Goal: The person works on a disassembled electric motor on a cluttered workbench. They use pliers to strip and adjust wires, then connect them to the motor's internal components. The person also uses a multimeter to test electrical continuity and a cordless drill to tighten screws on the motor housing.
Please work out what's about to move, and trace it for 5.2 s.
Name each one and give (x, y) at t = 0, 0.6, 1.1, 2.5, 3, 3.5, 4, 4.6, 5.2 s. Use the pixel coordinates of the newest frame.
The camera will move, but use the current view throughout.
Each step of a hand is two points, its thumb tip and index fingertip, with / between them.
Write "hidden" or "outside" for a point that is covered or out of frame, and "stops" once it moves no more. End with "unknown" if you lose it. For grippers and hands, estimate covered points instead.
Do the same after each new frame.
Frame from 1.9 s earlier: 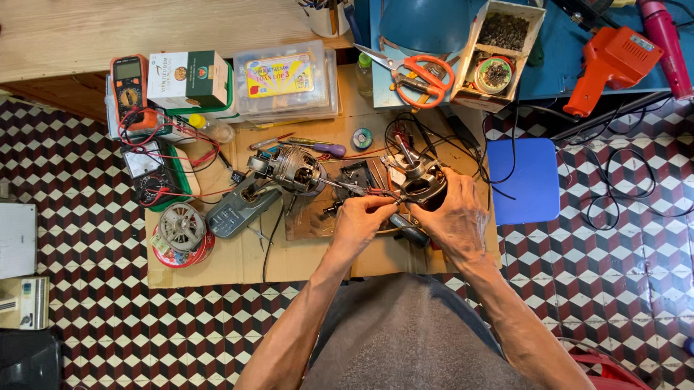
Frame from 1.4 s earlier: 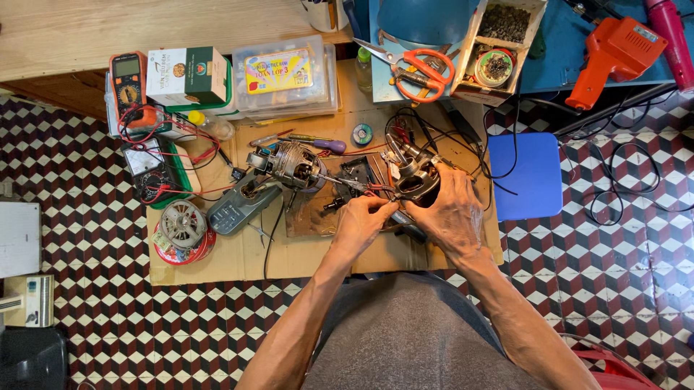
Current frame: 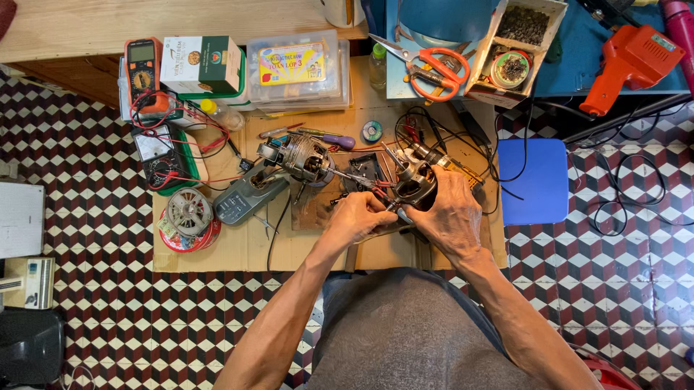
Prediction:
fan motor with black bracket and beige cord: (415, 182) (412, 185) (408, 185) (403, 186) (402, 187) (397, 187) (396, 188) (397, 188) (381, 193)
left hand: (393, 216)/(383, 219) (392, 218)/(386, 221) (390, 216)/(386, 224) (384, 216)/(383, 222) (384, 221)/(382, 226) (385, 226)/(373, 224) (385, 226)/(372, 224) (385, 221)/(374, 224) (355, 195)/(355, 177)
right hand: (407, 204)/(435, 167) (405, 208)/(430, 167) (401, 206)/(422, 165) (397, 207)/(422, 167) (398, 210)/(417, 165) (395, 209)/(411, 164) (396, 210)/(410, 162) (395, 209)/(411, 163) (397, 197)/(390, 165)

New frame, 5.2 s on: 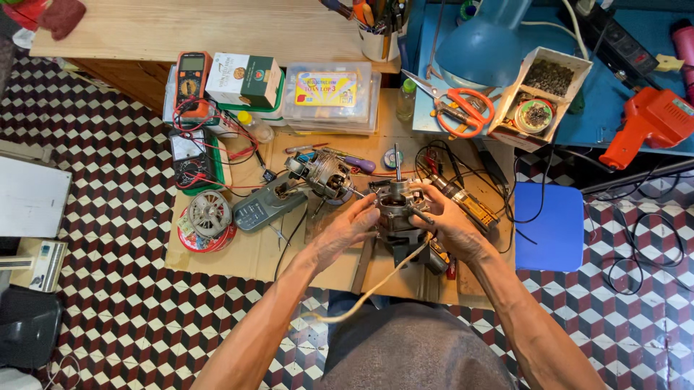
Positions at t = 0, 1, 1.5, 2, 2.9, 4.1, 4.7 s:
fan motor with black bracket and beige cord: (397, 213) (362, 230) (368, 228) (372, 235) (341, 270) (381, 222) (378, 219)
adjustable wrench with black handle: (491, 167) (491, 167) (491, 167) (491, 167) (506, 190) (441, 217) (439, 212)
left hand: (373, 212)/(371, 197) (366, 228)/(346, 220) (379, 225)/(362, 217) (385, 241)/(366, 223) (348, 264)/(335, 257) (393, 216)/(384, 217) (392, 215)/(379, 213)
right hand: (413, 219)/(407, 188) (432, 264)/(425, 255) (424, 216)/(417, 217) (417, 208)/(428, 232) (468, 182)/(476, 175) (439, 224)/(441, 220) (437, 218)/(439, 213)

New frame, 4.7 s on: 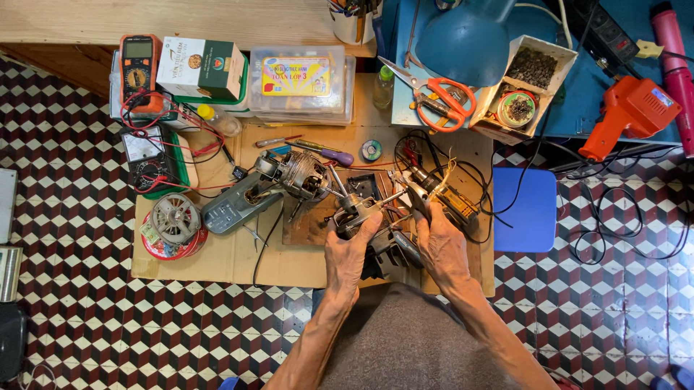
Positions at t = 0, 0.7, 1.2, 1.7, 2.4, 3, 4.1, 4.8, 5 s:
fan motor with black bracket and beige cord: (360, 222) (362, 221) (363, 218) (365, 219) (367, 220) (365, 219) (368, 220) (376, 218) (377, 218)
left hand: (375, 221)/(361, 213) (377, 218)/(365, 213) (378, 214)/(364, 209) (382, 217)/(373, 208) (386, 217)/(377, 210) (385, 216)/(375, 209) (390, 218)/(380, 212) (399, 220)/(369, 204) (404, 226)/(362, 196)

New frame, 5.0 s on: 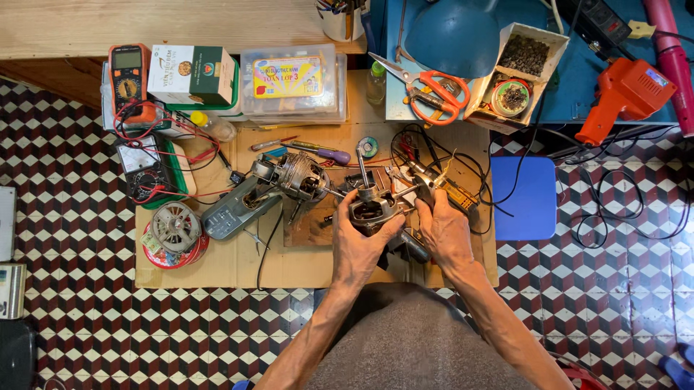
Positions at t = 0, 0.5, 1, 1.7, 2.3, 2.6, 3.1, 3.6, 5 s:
fan motor with black bracket and beige cord: (372, 213) (367, 215) (374, 219) (374, 226) (364, 222) (346, 218) (353, 214) (356, 203) (367, 225)
adjustable wrench with black handle: (429, 202) (428, 203) (456, 223) (447, 223) (439, 229) (420, 222) (414, 201) (411, 196) (420, 267)
left hand: (400, 220)/(356, 192) (390, 226)/(354, 194) (397, 239)/(364, 193) (397, 238)/(363, 202) (387, 235)/(356, 194) (354, 209)/(343, 193) (346, 183)/(357, 193) (351, 173)/(349, 178) (377, 211)/(369, 202)
right hand: (420, 201)/(429, 201) (419, 204)/(425, 205) (422, 207)/(427, 216) (422, 212)/(434, 227) (421, 210)/(423, 218) (407, 205)/(408, 194) (401, 195)/(406, 183) (399, 189)/(405, 180) (434, 229)/(414, 244)

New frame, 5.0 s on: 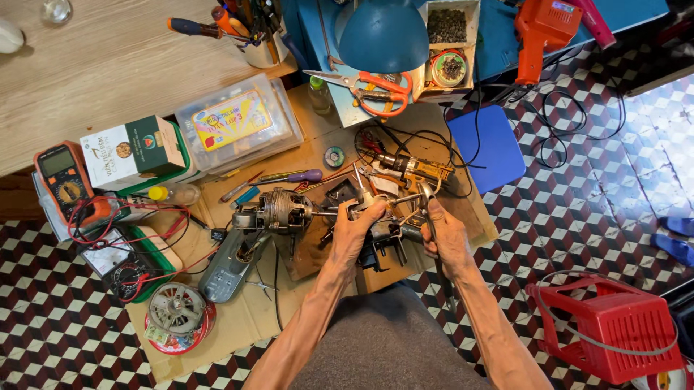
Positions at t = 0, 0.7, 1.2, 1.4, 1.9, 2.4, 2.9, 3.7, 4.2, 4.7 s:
fan motor with black bracket and beige cord: (375, 224) (355, 286) (319, 298) (316, 310) (304, 320) (297, 322) (295, 288) (299, 277) stops
adjustable wrench with black handle: (437, 242) (408, 308) (370, 315) (364, 313) (352, 328) (348, 324) (337, 327) (333, 317) (328, 321) (326, 320)
left hand: (381, 208)/(366, 202) (368, 279)/(351, 267) (331, 288)/(309, 276) (329, 298)/(306, 289) (313, 304)/(298, 296) (308, 298)/(293, 290) (311, 287)/(298, 265) (317, 269)/(301, 253) (311, 267)/(299, 253) (310, 267)/(297, 252)
right hand: (436, 203)/(422, 223) (412, 285)/(402, 277) (361, 304)/(367, 295) (359, 306)/(366, 301) (346, 316)/(354, 321) (341, 311)/(351, 317) (333, 309)/(346, 302) (341, 298)/(326, 310) (339, 297)/(324, 315) (338, 296)/(322, 316)

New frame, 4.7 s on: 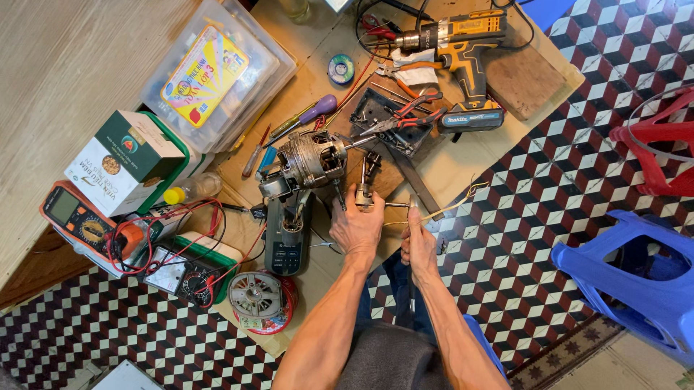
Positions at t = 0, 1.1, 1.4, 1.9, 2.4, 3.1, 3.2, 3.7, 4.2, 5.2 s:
fan motor with black bracket and beige cord: (363, 206) (361, 204) (370, 207) (414, 237) (398, 214) (415, 197) (411, 196) (480, 120) (481, 109) (456, 54)
adjustable wrench with black handle: (413, 241) (440, 227) (484, 245) (558, 200) (479, 55) (408, 54) (399, 59) (391, 59) stops
left hand: (375, 195)/(353, 185) (378, 208)/(341, 181) (386, 210)/(347, 184) (421, 236)/(396, 207) (355, 205)/(383, 180) (370, 216)/(399, 162) (364, 210)/(389, 152) (445, 113)/(464, 94) (413, 153)/(415, 129) (399, 186)/(392, 179)
right hand: (416, 212)/(406, 239) (430, 224)/(433, 220) (479, 235)/(472, 250) (560, 177)/(552, 191) (487, 71)/(491, 55) (417, 64)/(415, 66) (426, 75)/(425, 100) (505, 70)/(473, 83) (494, 68)/(462, 77) (451, 28)/(448, 25)

